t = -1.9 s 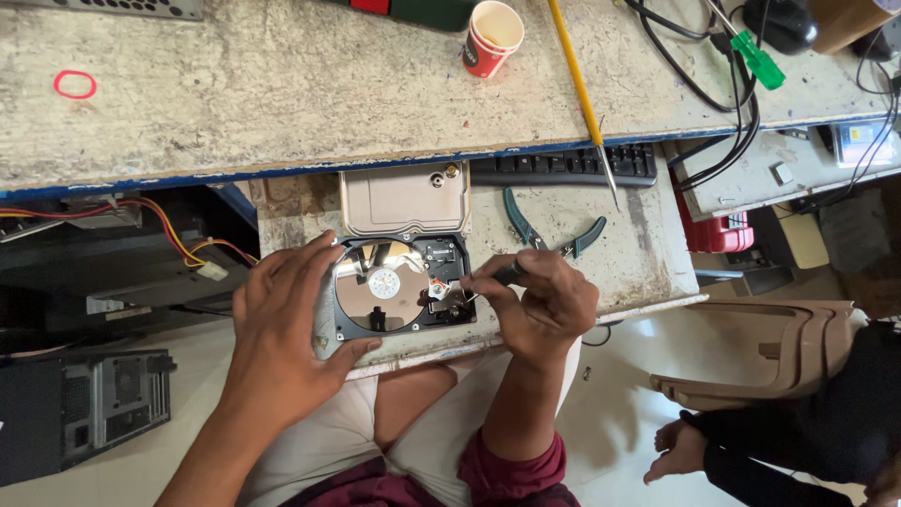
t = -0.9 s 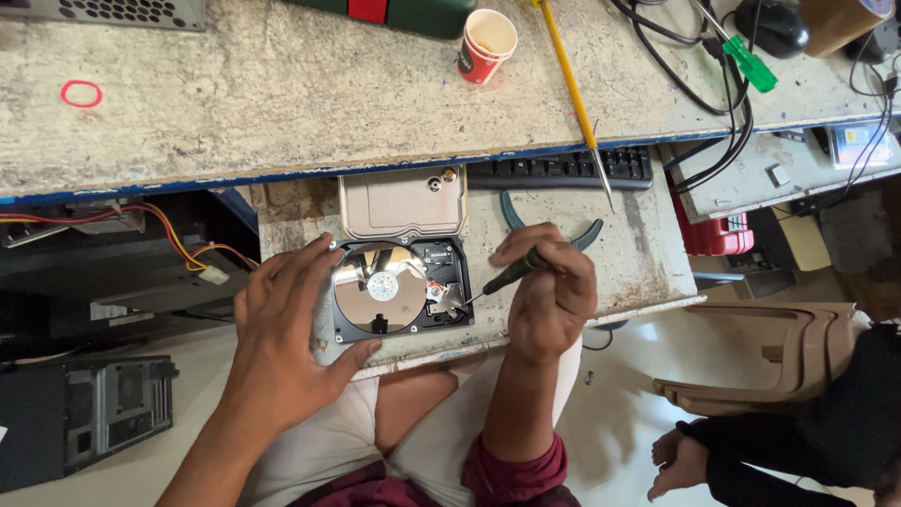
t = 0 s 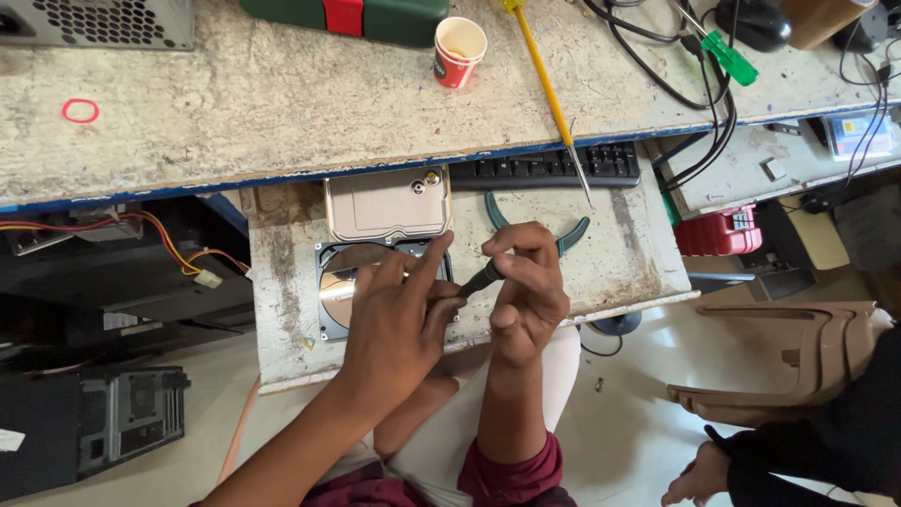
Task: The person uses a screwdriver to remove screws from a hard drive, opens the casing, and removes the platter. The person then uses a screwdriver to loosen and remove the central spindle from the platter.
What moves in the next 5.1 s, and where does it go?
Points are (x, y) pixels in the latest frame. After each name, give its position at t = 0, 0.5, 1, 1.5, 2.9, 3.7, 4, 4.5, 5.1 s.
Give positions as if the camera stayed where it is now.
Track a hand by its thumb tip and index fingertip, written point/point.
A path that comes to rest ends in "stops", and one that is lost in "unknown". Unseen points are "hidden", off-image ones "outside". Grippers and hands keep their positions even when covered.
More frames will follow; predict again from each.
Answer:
dark green precision screwdriver: (481, 279) (482, 269) (512, 270) (489, 273) (479, 274) (575, 270) (569, 267) stops
left hand: (457, 305)/(450, 233) (451, 299)/(438, 216) (430, 318)/(438, 231) (428, 317)/(440, 231) (432, 314)/(443, 229) (441, 308)/(455, 239) (432, 317)/(465, 244) (431, 316)/(474, 251) (435, 321)/(475, 261)
right hand: (497, 319)/(499, 258) (471, 278)/(505, 232) (500, 272)/(551, 233) (477, 277)/(516, 240) (478, 280)/(501, 247) (613, 271)/(648, 239) (605, 267)/(638, 236) (604, 266)/(640, 237) (596, 263)/(629, 234)

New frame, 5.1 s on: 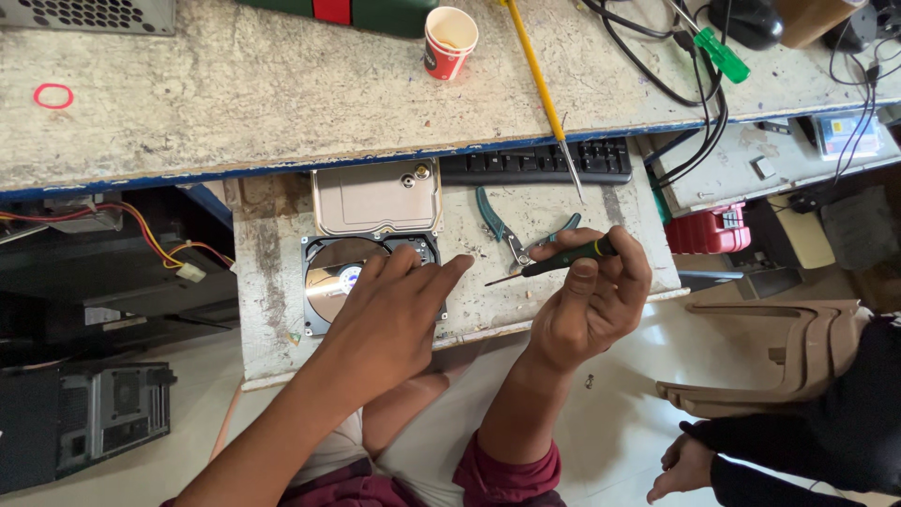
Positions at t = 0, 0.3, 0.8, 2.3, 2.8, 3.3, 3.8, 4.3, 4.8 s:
dark green precision screwdriver: (555, 262) (555, 262) (541, 263) (386, 251) (383, 254) (372, 251) (366, 244) (361, 243) (356, 244)
left hand: (423, 318)/(464, 258) (419, 316)/(458, 252) (415, 326)/(421, 254) (345, 346)/(301, 235) (345, 346)/(300, 236) (346, 345)/(301, 237) (342, 344)/(318, 260) (349, 333)/(333, 271) (362, 303)/(345, 276)
right hand: (585, 260)/(619, 231) (585, 260)/(619, 231) (556, 262)/(601, 235) (400, 242)/(418, 214) (396, 246)/(415, 217) (363, 243)/(395, 213) (374, 240)/(392, 203) (359, 245)/(381, 208) (358, 246)/(367, 213)

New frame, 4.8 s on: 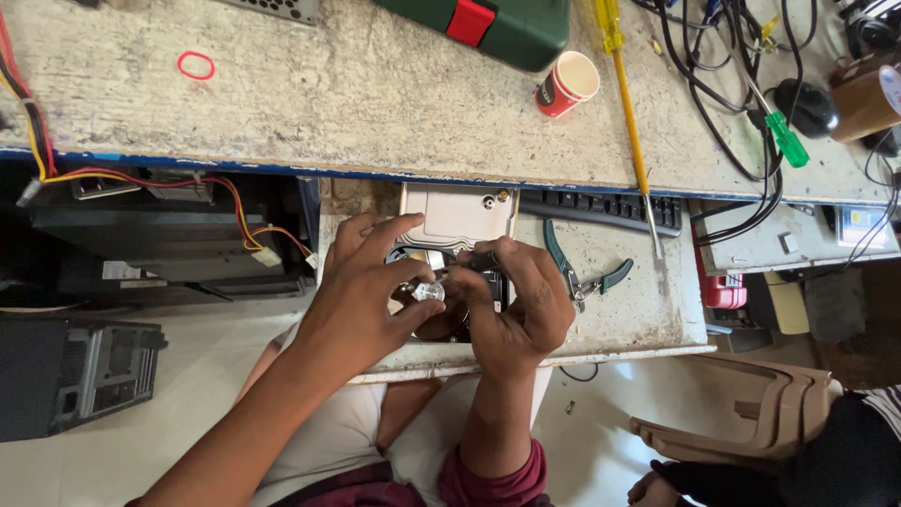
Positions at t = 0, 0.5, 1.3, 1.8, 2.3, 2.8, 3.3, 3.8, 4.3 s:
dark green precision screwdriver: (472, 263) (474, 254) (471, 266) (464, 268) (467, 261) (471, 261) (474, 272) (479, 276) (485, 278)
left hand: (438, 315)/(426, 285) (437, 307)/(428, 279) (438, 311)/(433, 278) (436, 309)/(431, 278) (420, 282)/(435, 259) (433, 287)/(451, 270) (432, 296)/(449, 278) (443, 301)/(452, 284) (432, 293)/(454, 281)
right hand: (461, 262)/(503, 239) (471, 249)/(514, 225) (455, 264)/(499, 232) (482, 247)/(497, 228) (493, 253)/(503, 227) (486, 249)/(501, 223) (477, 281)/(503, 242) (482, 288)/(511, 248) (481, 282)/(521, 250)

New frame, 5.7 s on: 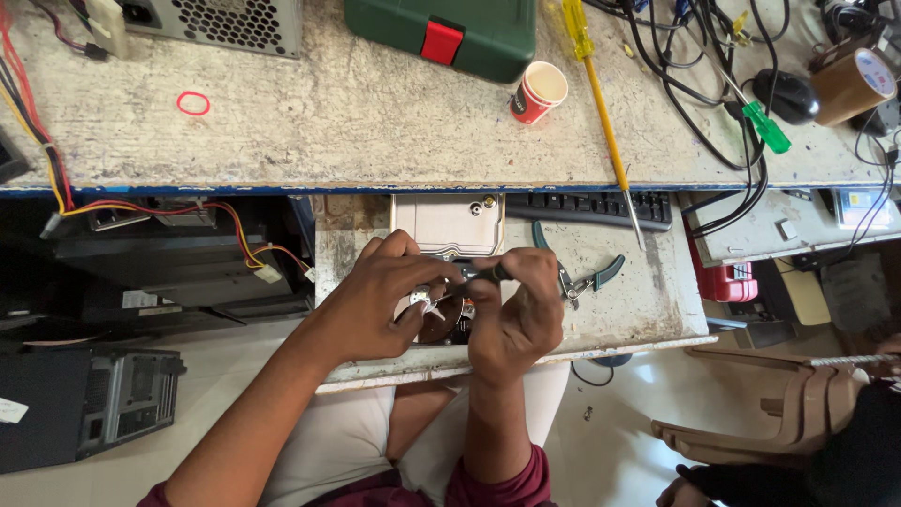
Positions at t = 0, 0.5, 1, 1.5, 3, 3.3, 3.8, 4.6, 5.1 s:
dark green precision screwdriver: (474, 280) (467, 289) (472, 284) (616, 288) (467, 277) (467, 277) (459, 277) (445, 266) (448, 265)
left hand: (415, 313)/(457, 276) (417, 315)/(454, 278) (427, 316)/(460, 277) (424, 320)/(479, 278) (407, 337)/(404, 276) (410, 329)/(410, 281) (418, 324)/(411, 292) (419, 316)/(417, 287) (418, 316)/(417, 286)
right hand: (473, 277)/(505, 253) (457, 299)/(488, 266) (481, 283)/(502, 261) (659, 295)/(699, 276) (479, 275)/(510, 254) (481, 273)/(511, 252) (455, 274)/(495, 254) (448, 255)/(470, 232) (449, 259)/(461, 228)

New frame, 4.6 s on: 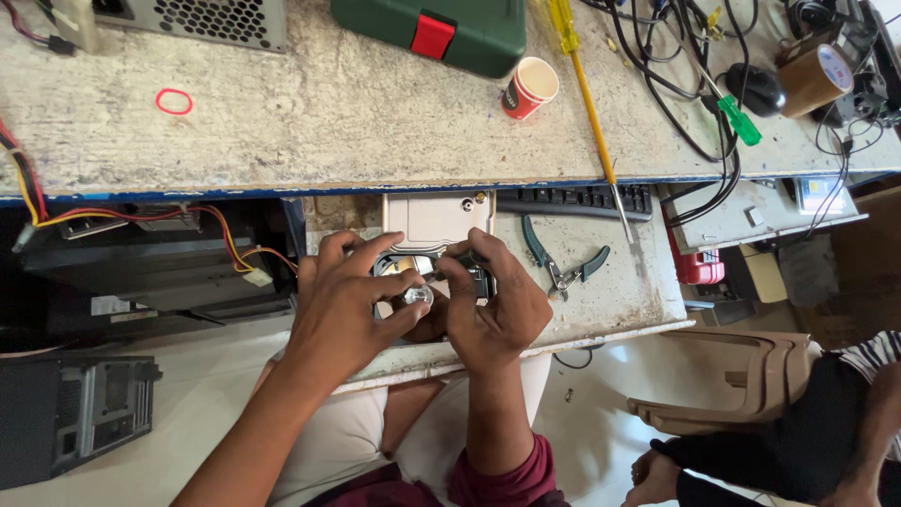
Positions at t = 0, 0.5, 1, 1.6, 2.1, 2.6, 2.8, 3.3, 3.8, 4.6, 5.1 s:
dark green precision screwdriver: (453, 265) (456, 264) (462, 259) (471, 269) (485, 274) (481, 272) (479, 274) (474, 273) (472, 272) (457, 275) (458, 272)
left hand: (422, 315)/(418, 286) (421, 315)/(418, 284) (421, 315)/(418, 285) (422, 327)/(424, 281) (402, 318)/(415, 291) (414, 314)/(422, 291) (418, 315)/(422, 291) stops
right hand: (454, 253)/(479, 231) (455, 258)/(468, 227) (464, 244)/(479, 219) (474, 255)/(504, 232) (503, 254)/(531, 225) (493, 248)/(524, 226) (486, 249)/(518, 230) (473, 250)/(508, 234) (466, 249)/(507, 234) (469, 255)/(487, 239) (487, 260)/(476, 242)

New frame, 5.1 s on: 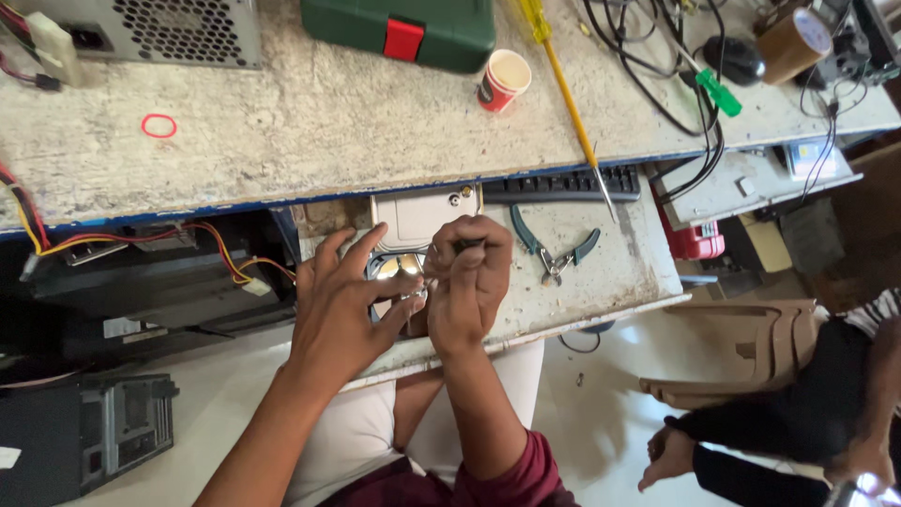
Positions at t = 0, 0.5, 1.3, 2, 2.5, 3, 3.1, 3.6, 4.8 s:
dark green precision screwdriver: (448, 265) (445, 275) (453, 274) (455, 275) (467, 261) (465, 253) (468, 253) (469, 260) (476, 256)
left hand: (418, 307)/(417, 286) (421, 308)/(416, 288) (421, 308)/(418, 288) (415, 312)/(419, 288) (413, 291)/(423, 272) (425, 293)/(437, 274) (426, 296)/(439, 275) (436, 301)/(440, 280) (418, 305)/(434, 274)
right hand: (474, 250)/(464, 233) (490, 221)/(473, 253) (458, 238)/(477, 227) (464, 256)/(481, 226) (481, 249)/(483, 224) (465, 254)/(476, 217) (452, 264)/(477, 222) (457, 270)/(486, 233) (457, 262)/(502, 227)

